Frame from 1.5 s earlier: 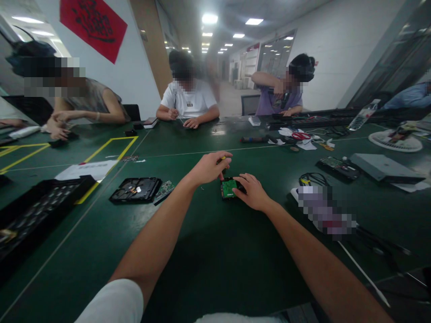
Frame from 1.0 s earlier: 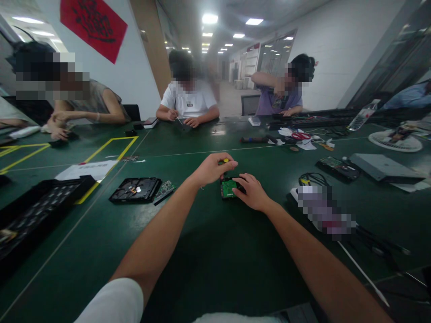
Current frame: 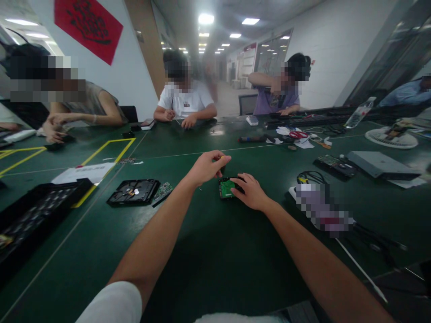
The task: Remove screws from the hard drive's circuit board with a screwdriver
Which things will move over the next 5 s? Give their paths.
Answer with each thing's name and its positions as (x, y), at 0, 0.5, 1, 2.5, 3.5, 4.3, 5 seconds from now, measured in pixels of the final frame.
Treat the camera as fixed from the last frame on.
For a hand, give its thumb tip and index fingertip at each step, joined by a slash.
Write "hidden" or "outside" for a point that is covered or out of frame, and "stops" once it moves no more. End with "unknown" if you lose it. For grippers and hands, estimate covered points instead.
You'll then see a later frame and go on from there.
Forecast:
left hand: (232, 157)/(227, 163) (227, 157)/(230, 161) (228, 157)/(229, 163) (224, 152)/(224, 159) (225, 156)/(223, 160) stops

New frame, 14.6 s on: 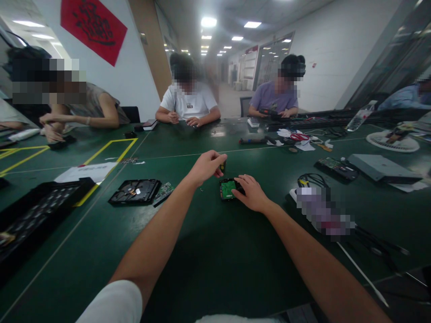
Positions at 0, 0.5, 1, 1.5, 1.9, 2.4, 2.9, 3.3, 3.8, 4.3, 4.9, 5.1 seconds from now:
left hand: (227, 155)/(224, 160) (231, 158)/(231, 164) (233, 161)/(226, 162) (231, 158)/(231, 162) (230, 158)/(233, 163) (232, 159)/(228, 163) (233, 160)/(224, 163) (227, 156)/(232, 161) (230, 159)/(227, 164) (234, 161)/(224, 164) (227, 156)/(228, 161) (234, 159)/(226, 162)

